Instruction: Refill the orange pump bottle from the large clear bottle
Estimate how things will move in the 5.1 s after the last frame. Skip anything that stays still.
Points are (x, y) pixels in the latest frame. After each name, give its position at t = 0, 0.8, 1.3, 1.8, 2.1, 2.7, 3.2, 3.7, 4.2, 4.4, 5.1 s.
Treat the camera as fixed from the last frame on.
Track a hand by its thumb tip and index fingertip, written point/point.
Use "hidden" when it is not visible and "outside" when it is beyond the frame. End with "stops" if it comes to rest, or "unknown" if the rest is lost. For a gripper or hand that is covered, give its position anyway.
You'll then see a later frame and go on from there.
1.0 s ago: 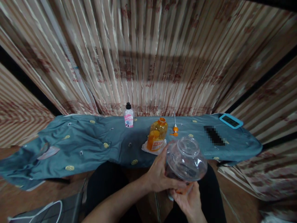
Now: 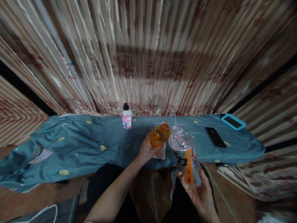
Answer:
large clear plastic bottle: (185, 157) (192, 161) (197, 162) (200, 163) (200, 163) (201, 167) (200, 168) (201, 169) (204, 172) stops
right hand: (199, 170)/(191, 165) (209, 175)/(199, 170) (215, 176)/(206, 171) (220, 176)/(210, 170) (222, 179)/(210, 170) (220, 189)/(210, 178) (215, 195)/(211, 185) (218, 200)/(213, 188) (221, 201)/(216, 187) (221, 202)/(215, 188) (221, 201)/(216, 190)

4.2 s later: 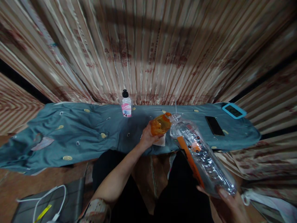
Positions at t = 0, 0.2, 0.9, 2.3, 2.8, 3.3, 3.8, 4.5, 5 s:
right hand: (217, 181)/(212, 170) (217, 182)/(211, 171) (217, 182)/(212, 173) (217, 183)/(212, 174) (217, 183)/(213, 167) (216, 182)/(213, 167) (219, 184)/(214, 170) (221, 186)/(213, 175) (222, 185)/(215, 170)

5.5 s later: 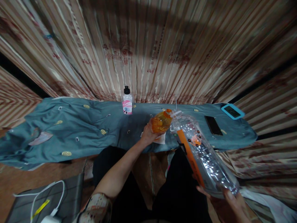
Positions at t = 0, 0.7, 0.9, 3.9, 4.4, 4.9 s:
large clear plastic bottle: (204, 155) (204, 155) (204, 155) hidden (197, 157) (197, 156)
left hand: (165, 133)/(158, 120) (164, 132)/(158, 120) (165, 133)/(158, 120) (164, 133)/(157, 122) (164, 133)/(157, 115) (163, 127)/(157, 115)

